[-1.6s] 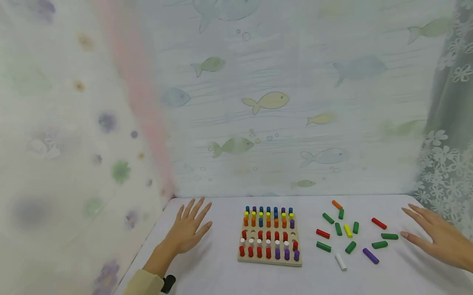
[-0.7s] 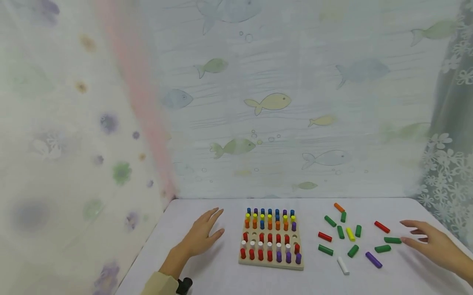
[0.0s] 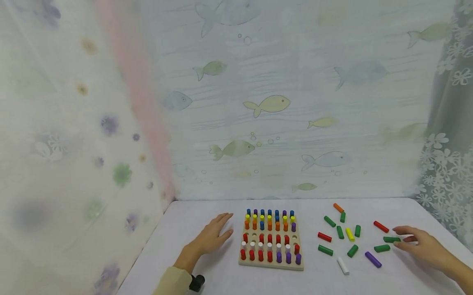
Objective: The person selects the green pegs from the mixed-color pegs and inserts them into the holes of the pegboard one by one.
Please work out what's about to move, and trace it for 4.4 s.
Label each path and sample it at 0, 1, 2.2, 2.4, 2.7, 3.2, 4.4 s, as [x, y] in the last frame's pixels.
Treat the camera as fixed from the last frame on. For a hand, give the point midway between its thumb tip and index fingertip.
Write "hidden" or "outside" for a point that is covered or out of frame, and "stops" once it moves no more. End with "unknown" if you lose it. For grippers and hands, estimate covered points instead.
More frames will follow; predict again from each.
green peg: [392, 239] [392, 239] [391, 240] [392, 239] [387, 235] [374, 229] [336, 224]
left hand: [231, 222] [242, 223] stops
right hand: [390, 235] [388, 242] [391, 246] [391, 243] [386, 234] [372, 227] [334, 221]

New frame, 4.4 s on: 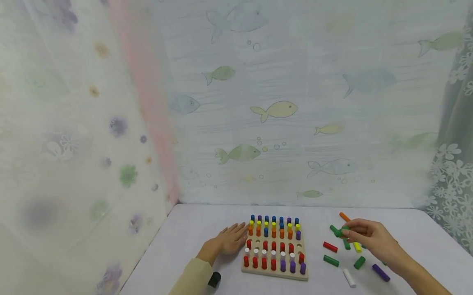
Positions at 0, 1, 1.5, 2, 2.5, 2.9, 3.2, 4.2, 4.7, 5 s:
green peg: [342, 233] [309, 228] [295, 228] [279, 230] [265, 231] [257, 232] [253, 234] [251, 237] stops
right hand: [341, 229] [306, 222] [292, 224] [276, 227] [262, 229] [254, 228] [251, 230] [248, 236] stops

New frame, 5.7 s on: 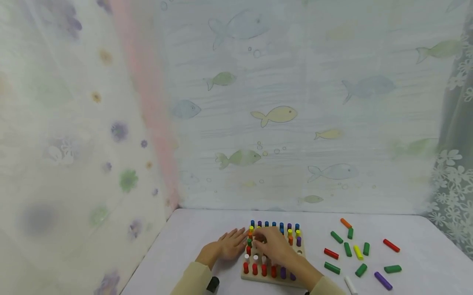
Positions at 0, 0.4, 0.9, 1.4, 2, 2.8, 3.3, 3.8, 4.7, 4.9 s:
right hand: [250, 240] [261, 237] [277, 233] [298, 231] [321, 229] [349, 222] [352, 226] unknown

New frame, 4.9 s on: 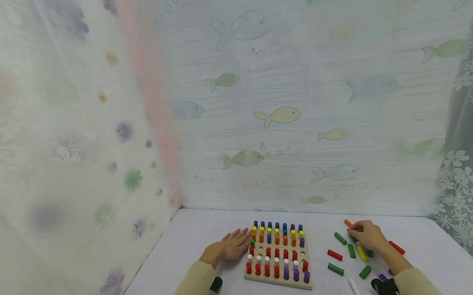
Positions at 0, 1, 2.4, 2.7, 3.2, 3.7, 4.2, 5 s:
green peg: [352, 236] [342, 232] [308, 234] [300, 235] [286, 238] [278, 240] [269, 241] [262, 241]
right hand: [348, 230] [340, 224] [305, 230] [297, 231] [284, 234] [276, 236] [267, 237] [260, 237]

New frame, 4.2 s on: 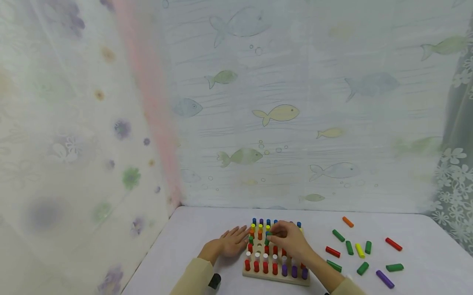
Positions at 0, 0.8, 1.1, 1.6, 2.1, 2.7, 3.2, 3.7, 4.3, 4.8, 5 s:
right hand: [266, 234] [258, 235] [258, 236] [258, 238] [256, 240] [256, 241] [267, 238] [288, 233] [320, 222] [334, 220] [334, 222]

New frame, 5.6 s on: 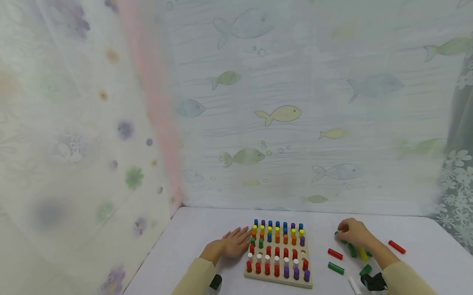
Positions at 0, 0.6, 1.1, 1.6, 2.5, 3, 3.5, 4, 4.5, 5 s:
green peg: [340, 237] [332, 235] [318, 232] [299, 234] [276, 240] [271, 242] stops
right hand: [334, 232] [326, 231] [312, 227] [297, 230] [274, 237] [270, 239] [269, 241] [267, 242] [266, 243] [275, 240]

